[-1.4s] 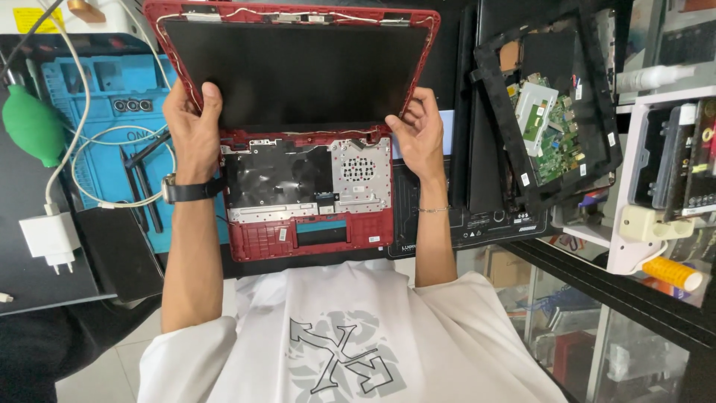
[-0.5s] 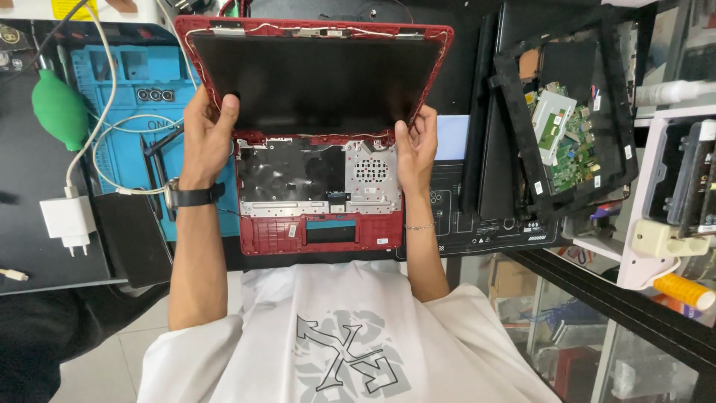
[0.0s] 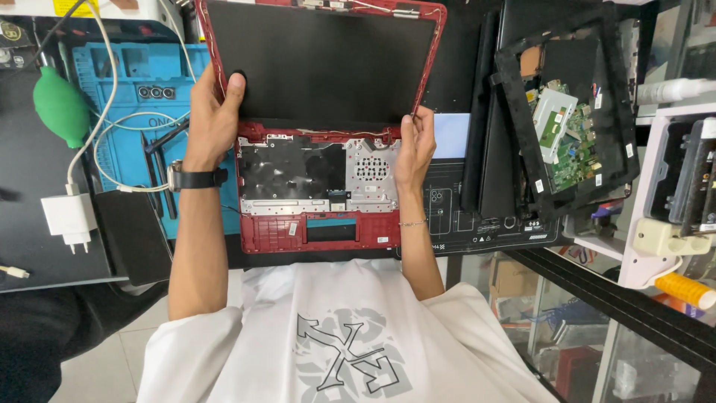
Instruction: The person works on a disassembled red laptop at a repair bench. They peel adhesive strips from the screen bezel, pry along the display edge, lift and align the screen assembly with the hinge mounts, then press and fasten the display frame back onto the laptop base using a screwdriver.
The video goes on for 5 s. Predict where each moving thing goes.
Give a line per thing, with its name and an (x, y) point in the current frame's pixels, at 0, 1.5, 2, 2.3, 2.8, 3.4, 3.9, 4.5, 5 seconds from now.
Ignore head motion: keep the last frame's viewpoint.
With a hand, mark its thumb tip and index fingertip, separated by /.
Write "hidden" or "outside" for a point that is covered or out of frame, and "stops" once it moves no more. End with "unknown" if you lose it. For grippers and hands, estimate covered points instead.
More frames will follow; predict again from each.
red laptop lid with display panel: (320, 65) (323, 104) (279, 110) (287, 117) (268, 129) (292, 176) (331, 171) stops
black Acer screen bezel: (565, 115) (565, 115) (579, 109) (588, 102) outside (494, 134) (339, 171) (334, 129) (301, 160)
left hand: (242, 74)/(240, 53) (231, 109)/(228, 93) (179, 151)/(191, 152) (194, 153)/(203, 168) (178, 168)/(190, 167) (211, 173)/(217, 178) (240, 159)/(241, 158) (204, 172)/(248, 166) (208, 148)/(228, 150)
right hand: (407, 117)/(404, 111) (406, 131)/(408, 112) (529, 171)/(555, 157) (558, 166)/(572, 154) outside (549, 194)/(532, 181) (416, 161)/(401, 162) (391, 175)/(386, 171) (401, 221)/(394, 213)

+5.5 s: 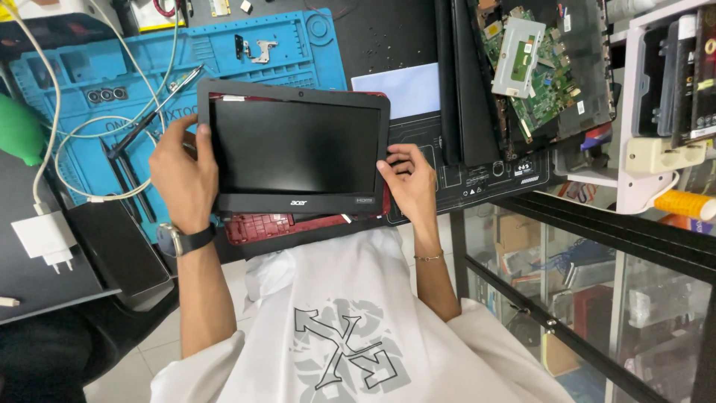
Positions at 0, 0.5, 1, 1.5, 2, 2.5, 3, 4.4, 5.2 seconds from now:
black Acer screen bezel: (294, 147) (292, 148) (291, 142) (291, 131) (290, 142) (291, 142) (291, 140) (289, 136) (286, 126)
left hand: (202, 125)/(197, 122) (205, 130)/(193, 122) (199, 126)/(188, 122) (198, 117)/(184, 111) (204, 130)/(191, 126) (204, 129)/(185, 118) (351, 219)/(349, 209) (349, 220)/(351, 209) (343, 219)/(346, 206)
right hand: (380, 164)/(388, 148) (376, 159)/(386, 141) (378, 155)/(392, 137) (384, 143)/(397, 113) (374, 160)/(386, 127) (372, 163)/(384, 130) (373, 161)/(383, 135) (365, 188)/(380, 150) (382, 163)/(382, 142)

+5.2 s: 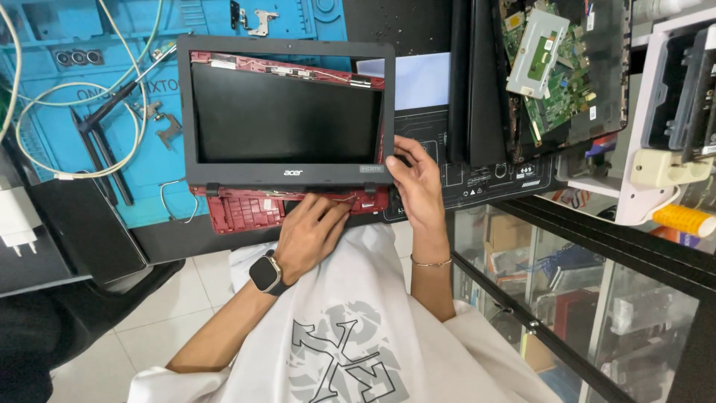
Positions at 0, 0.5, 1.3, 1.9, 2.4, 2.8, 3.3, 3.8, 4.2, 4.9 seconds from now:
black Acer screen bezel: (288, 112) (306, 100) (305, 106) (292, 102) (292, 104) (293, 103) (294, 105) (292, 108) (288, 109) (287, 111)
left hand: (345, 218)/(348, 205) (339, 222)/(348, 205) (336, 226)/(350, 207) (338, 219)/(343, 204) (331, 219)/(343, 203) (334, 224)/(340, 205) (219, 187)/(199, 182) (209, 194)/(203, 188) (217, 203)/(212, 195) (227, 209)/(223, 201)
right hand: (389, 161)/(390, 138) (397, 164)/(396, 146) (366, 195)/(393, 151) (354, 198)/(386, 146) stops

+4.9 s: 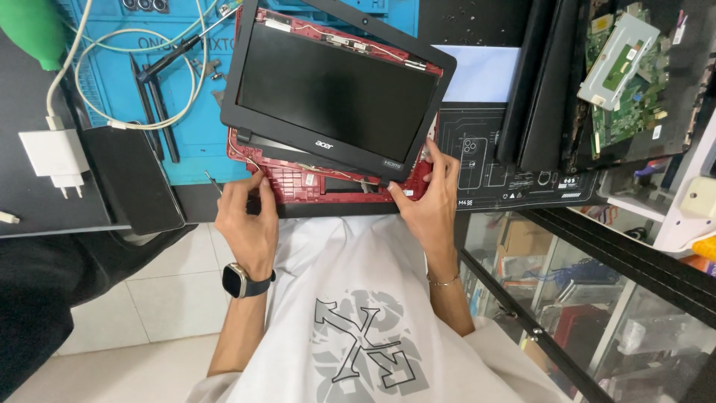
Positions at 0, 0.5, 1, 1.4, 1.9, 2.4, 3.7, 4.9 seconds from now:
red laptop lid with display panel: (337, 98) (337, 98) (337, 98) (337, 98) (337, 98) (337, 98) (346, 85) (338, 68)
black Acer screen bezel: (338, 87) (336, 86) (338, 84) (343, 82) (341, 83) (333, 98) (347, 80) (337, 67)
left hand: (263, 182)/(261, 173) (271, 190)/(267, 180) (248, 174)/(240, 191) (240, 119)/(211, 92) (246, 116)/(232, 110) (231, 129)/(223, 130) (239, 123)/(236, 113) (237, 112)/(227, 89)
right hand: (391, 187)/(428, 139) (394, 182)/(428, 135) (373, 176)/(386, 142) (379, 176)/(384, 156) (387, 179)/(394, 156) (378, 186)/(388, 161) (448, 120)/(460, 89) (446, 102)/(435, 84)

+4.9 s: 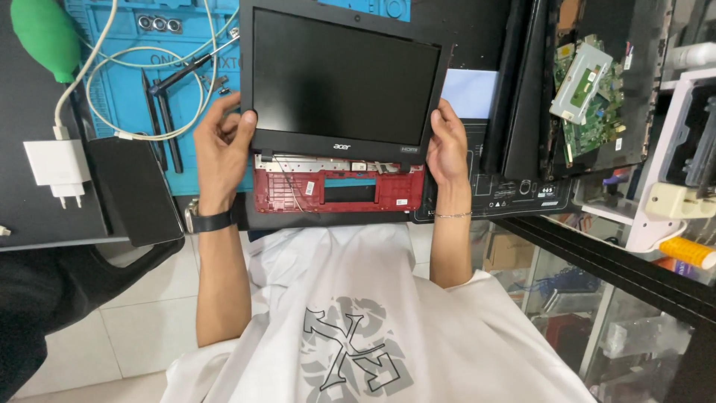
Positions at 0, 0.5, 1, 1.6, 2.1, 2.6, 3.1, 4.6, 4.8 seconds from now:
red laptop lid with display panel: (342, 81) (348, 94) (346, 100) (348, 106) (350, 104) (344, 100) (326, 83) (350, 94) (350, 94)
black Acer screen bezel: (343, 78) (348, 92) (345, 99) (345, 103) (347, 102) (340, 98) (322, 79) (344, 88) (344, 91)
left hand: (253, 116)/(244, 97) (250, 118)/(249, 106) (256, 127)/(250, 111) (251, 127)/(248, 121) (239, 115)/(245, 131) (256, 122)/(237, 100) (236, 104)/(216, 78) (351, 153)/(352, 131) (349, 158)/(353, 135)
right hand: (437, 109)/(427, 94) (429, 122)/(423, 100) (446, 117)/(427, 103) (440, 128)/(429, 104) (454, 113)/(434, 96) (435, 115)/(421, 98) (408, 112)/(427, 81) (383, 184)/(388, 181) (380, 185)/(381, 174)

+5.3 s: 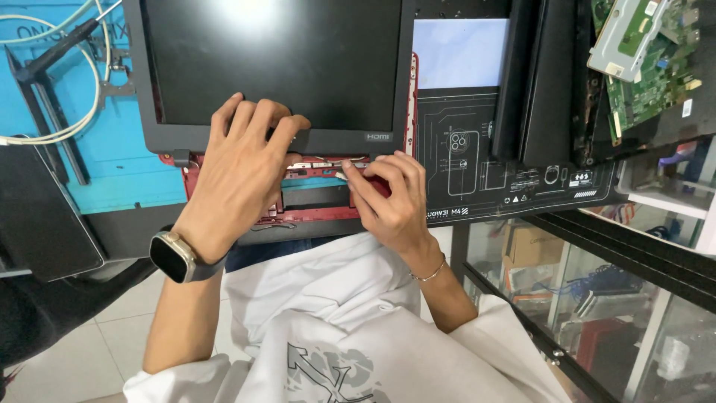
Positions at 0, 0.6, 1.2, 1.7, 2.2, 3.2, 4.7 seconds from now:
left hand: (288, 156)/(302, 122) (287, 150)/(299, 115) (292, 158)/(302, 118) (288, 155)/(302, 113) (296, 152)/(304, 115) (323, 152)/(313, 110) (326, 152)/(326, 117)
right hand: (353, 182)/(345, 165) (363, 185)/(344, 164) (362, 184)/(346, 159) (371, 183)/(366, 164) (366, 184)/(360, 156) (366, 187)/(354, 156) (382, 183)/(376, 165)

